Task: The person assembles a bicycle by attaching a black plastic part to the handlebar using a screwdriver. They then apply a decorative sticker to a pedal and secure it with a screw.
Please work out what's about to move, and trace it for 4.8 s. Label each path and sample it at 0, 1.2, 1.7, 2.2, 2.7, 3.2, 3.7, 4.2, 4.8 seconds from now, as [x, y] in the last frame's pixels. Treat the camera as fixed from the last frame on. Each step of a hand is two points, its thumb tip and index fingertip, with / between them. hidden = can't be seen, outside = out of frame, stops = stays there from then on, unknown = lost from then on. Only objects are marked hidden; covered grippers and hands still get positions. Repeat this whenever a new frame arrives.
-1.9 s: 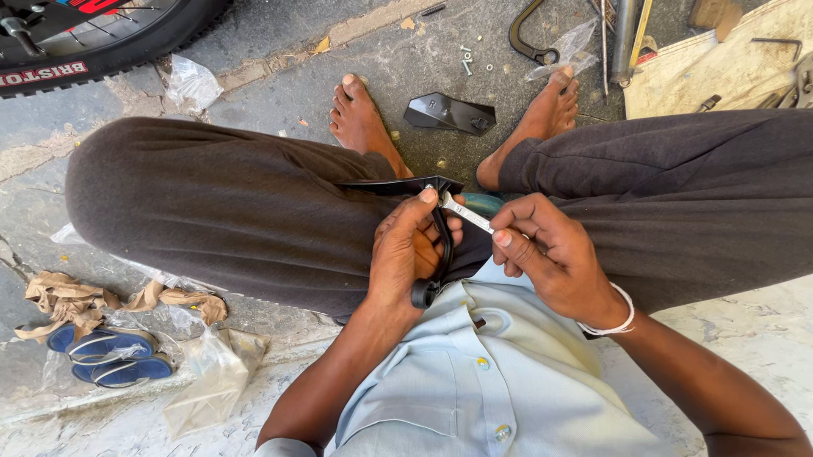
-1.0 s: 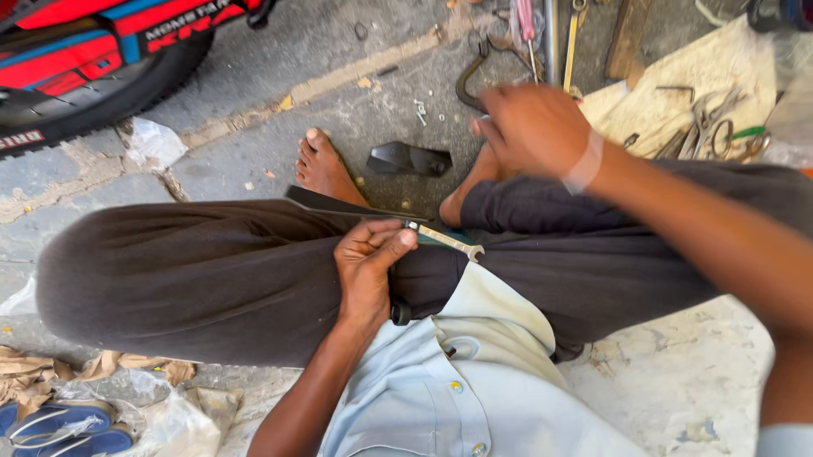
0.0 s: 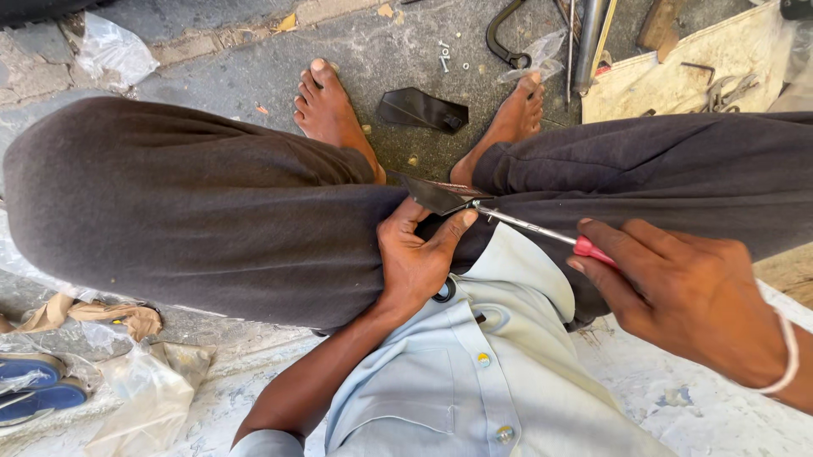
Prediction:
black plastic hand guard with clamp arm: [434, 199] [447, 195] [436, 183] [454, 172] [451, 188] [452, 169] outside outside [409, 53]
small silver wrench: hidden hidden hidden hidden hidden hidden [538, 56] [502, 21] [549, 23]
red-handled screwdriver: [578, 244] [592, 263] [588, 270] [573, 265] [554, 255] [570, 256] [509, 5] outside outside
left hand: [470, 211]/[465, 197] [470, 216]/[456, 207] [473, 227]/[462, 210] [480, 228]/[474, 211] [480, 230]/[471, 216] [480, 225]/[476, 215] [442, 35]/[434, 35] [408, 8]/[395, 5] [352, 31]/[432, 66]
right hand: [577, 262]/[584, 226] [562, 268]/[553, 235] [567, 271]/[555, 256] [572, 296]/[559, 256] [581, 300]/[559, 263] [550, 262]/[549, 265] [491, 25]/[499, 33] [465, 48]/[462, 53] [443, 82]/[440, 62]

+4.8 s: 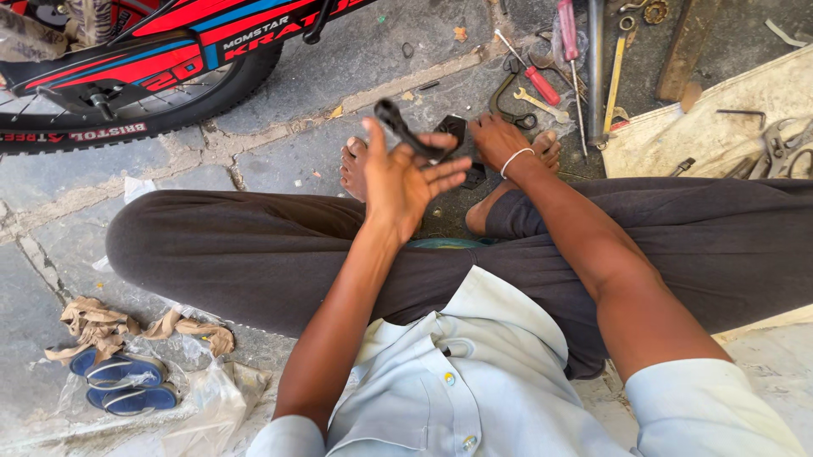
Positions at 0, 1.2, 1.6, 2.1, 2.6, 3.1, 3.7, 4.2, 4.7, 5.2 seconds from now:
black plastic hand guard with clamp arm: [419, 137] [448, 167] [468, 145] [477, 166] [533, 204] [557, 200] [542, 191] [524, 179] [531, 155] [511, 157]
small silver screw: hidden hidden hidden [427, 250] [442, 266] [452, 265] [443, 260] [438, 251] [443, 220] [443, 212]
left hand: [373, 126]/[440, 144] [376, 231]/[370, 215] [415, 249]/[406, 228] [412, 265]/[405, 251] [431, 281]/[420, 265] [433, 282]/[427, 265] [430, 271]/[420, 261] [429, 261]/[424, 248] [426, 235]/[420, 222] [422, 234]/[428, 199]
right hand: [482, 146]/[479, 130] [421, 250]/[408, 235] [424, 220]/[419, 207] [435, 255]/[434, 245] [446, 270]/[455, 263] [459, 276]/[463, 269] [452, 262]/[454, 250] [447, 266]/[441, 236] [462, 246]/[467, 220] [477, 215]/[483, 204]

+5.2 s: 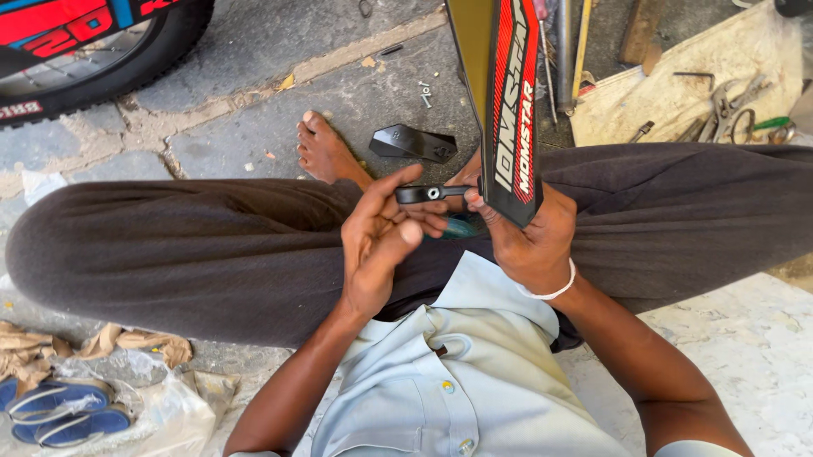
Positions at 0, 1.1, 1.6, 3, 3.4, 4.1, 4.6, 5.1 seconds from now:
black plastic hand guard with clamp arm: [508, 127] [426, 122] [465, 110] [375, 83] outside outside outside hidden
red-handled screwdriver: [521, 38] [521, 38] [521, 38] [521, 38] outside outside hidden hidden
red and black bicycle: [89, 38] [89, 38] [89, 38] [89, 38] [89, 38] [89, 38] [89, 38] outside
left hand: [412, 219]/[415, 179] [417, 187]/[436, 189] [448, 236]/[445, 200] [370, 80]/[378, 80] [358, 17]/[352, 15] unknown
right hand: [471, 194]/[477, 182] [476, 187]/[466, 167] [477, 183]/[462, 176] [426, 61]/[423, 60] outside [434, 26]/[445, 21] outside unknown

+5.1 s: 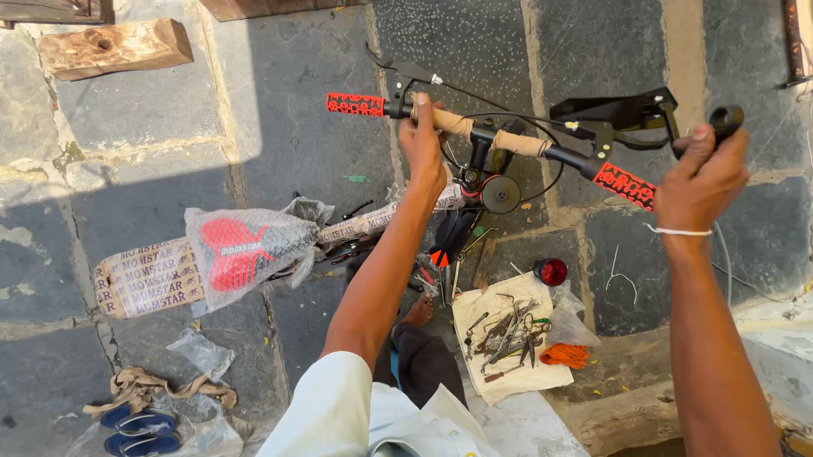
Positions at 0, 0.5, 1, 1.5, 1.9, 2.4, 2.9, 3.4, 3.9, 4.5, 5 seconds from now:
black plastic hand guard with clamp arm: [629, 112] [633, 97] [632, 94] [634, 97] [637, 118] [626, 148] [616, 176] [637, 194] [630, 196] [656, 154] [393, 168]
red and black bicycle: [381, 218] [376, 204] [379, 208] [377, 200] [404, 211] [423, 229] [423, 229] [423, 229] [413, 222] [417, 213] [374, 203]
brown paper wrapping: [445, 121] [461, 127] [463, 125] [469, 117] [467, 165] [498, 224] outside hidden hidden hidden hidden
left hand: [424, 97]/[430, 103] [445, 105]/[440, 100] [471, 119]/[462, 122] [471, 88]/[463, 100] [471, 151]/[480, 177] [398, 146]/[416, 172] outside [440, 174]/[452, 111] [425, 159]/[441, 101] [428, 153]/[431, 82] [429, 219]/[441, 212]
right hand: [716, 122]/[713, 129] [713, 135]/[708, 146] [717, 127]/[710, 140] [712, 132]/[703, 146] [737, 135]/[719, 154] [650, 129]/[652, 137] [669, 172]/[667, 185] [700, 202]/[693, 216] [691, 198]/[689, 204] [716, 186]/[713, 196] [466, 213]/[454, 207]

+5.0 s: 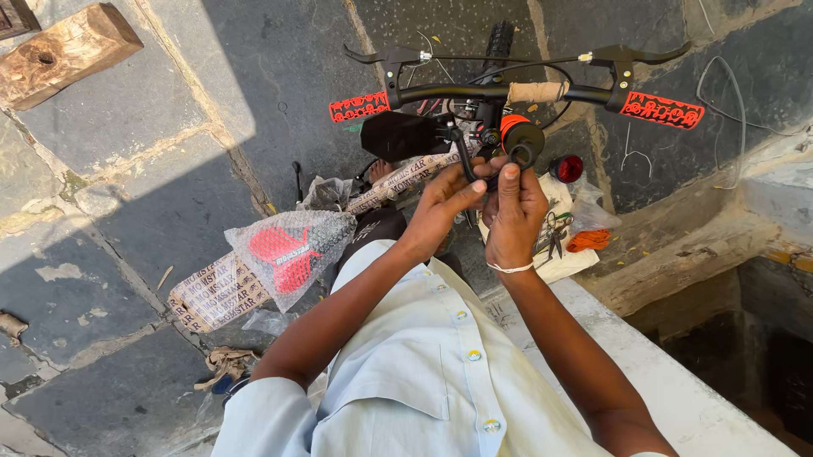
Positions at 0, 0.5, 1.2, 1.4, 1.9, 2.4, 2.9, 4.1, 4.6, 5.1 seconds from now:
black plastic hand guard with clamp arm: [426, 136] [458, 148] hidden hidden hidden [493, 123] [474, 131] [472, 155] [449, 146] [451, 161]
red and black bicycle: [413, 175] [413, 175] [489, 191] [489, 199] [497, 203] [504, 214] [505, 199] [517, 177] [500, 167] [514, 180]
left hand: [474, 181]/[484, 168] [448, 140]/[451, 148] [513, 86]/[488, 93] [512, 93]/[489, 102] [498, 98]/[481, 100] [509, 115]/[492, 117] [488, 119]/[479, 127] [471, 135]/[460, 151] [447, 117]/[443, 126] [451, 154]/[447, 160]
right hand: [516, 169]/[501, 163] [468, 140]/[473, 149] [467, 120]/[473, 126] [474, 122]/[475, 128] [468, 122]/[464, 117] [460, 131]/[456, 115] [467, 143]/[464, 124] [468, 173]/[454, 152] [456, 156]/[447, 137] [454, 179]/[443, 163]

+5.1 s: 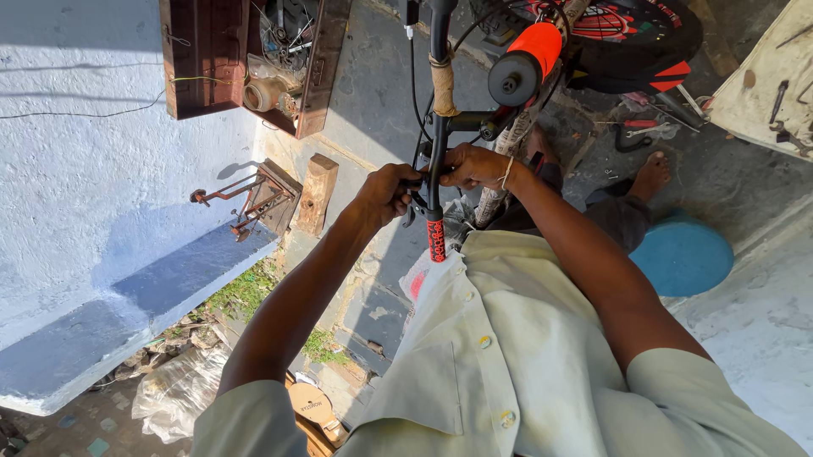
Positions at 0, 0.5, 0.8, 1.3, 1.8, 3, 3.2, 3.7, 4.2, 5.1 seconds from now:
black plastic hand guard with clamp arm: [426, 175] [423, 182] [423, 174] [416, 179] [401, 162] [395, 173] [397, 170] [395, 163] [379, 158] hidden
red and black bicycle: [511, 137] [487, 121] [485, 113] [472, 131] [428, 204] [424, 207] [424, 207] [422, 208] [428, 150] [385, 106]
left hand: [414, 173]/[415, 180] [403, 173]/[400, 196] [429, 183]/[408, 177] [424, 218]/[404, 207] [390, 175]/[376, 160] [378, 167]/[378, 150] [383, 168]/[382, 151] [389, 163]/[385, 147] [382, 163]/[365, 150] [370, 157]/[338, 147]
right hand: [443, 185]/[426, 179] [444, 184]/[427, 178] [447, 177]/[430, 173] [433, 183]/[418, 173] [427, 153]/[418, 146] [407, 171]/[407, 169] [408, 170]/[407, 166] [403, 170]/[409, 162] [506, 219]/[511, 210] [568, 141]/[579, 133]

